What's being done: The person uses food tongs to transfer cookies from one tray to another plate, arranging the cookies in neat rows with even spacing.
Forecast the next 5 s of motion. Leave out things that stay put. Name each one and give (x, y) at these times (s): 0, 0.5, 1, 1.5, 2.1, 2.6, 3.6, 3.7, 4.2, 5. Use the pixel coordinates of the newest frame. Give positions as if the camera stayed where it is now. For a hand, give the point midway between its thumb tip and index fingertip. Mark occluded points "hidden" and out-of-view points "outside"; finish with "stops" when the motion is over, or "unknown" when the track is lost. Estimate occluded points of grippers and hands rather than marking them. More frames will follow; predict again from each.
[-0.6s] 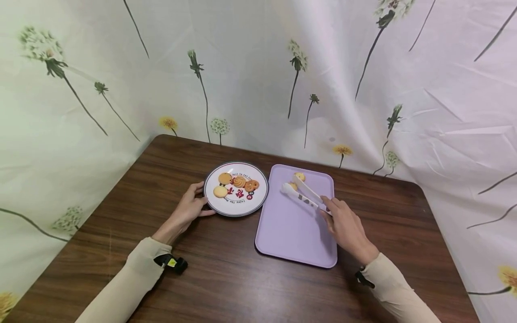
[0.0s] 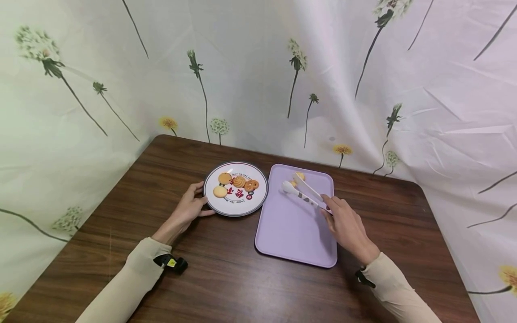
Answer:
white food tongs: (309, 196) (307, 195) (297, 189) (271, 189) (254, 196) (253, 200) (279, 185) (284, 183) (309, 182) (313, 185)
scalloped golden cookie: (293, 185) (291, 183) (281, 178) (256, 179) (238, 188) (239, 195) stops
right hand: (310, 203) (309, 202) (299, 198) (276, 197) (258, 202) (259, 207) (280, 192) (286, 190) (310, 190) (316, 195)

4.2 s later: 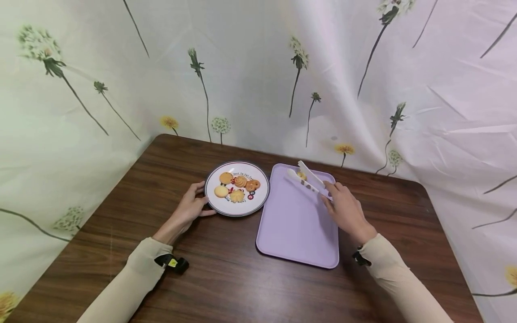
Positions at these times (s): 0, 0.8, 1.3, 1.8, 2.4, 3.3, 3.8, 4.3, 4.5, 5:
white food tongs: (311, 182) (315, 185) (315, 186) (317, 188) (308, 188) (275, 202) (272, 203) (271, 203) (271, 203) (297, 194)
round yellow cookie with center dot: (301, 176) (301, 176) (303, 177) (304, 178) (293, 178) (256, 194) (253, 197) stops
right hand: (312, 190) (318, 195) (318, 196) (319, 199) (311, 199) (280, 208) (277, 209) (275, 209) (277, 209) (301, 204)

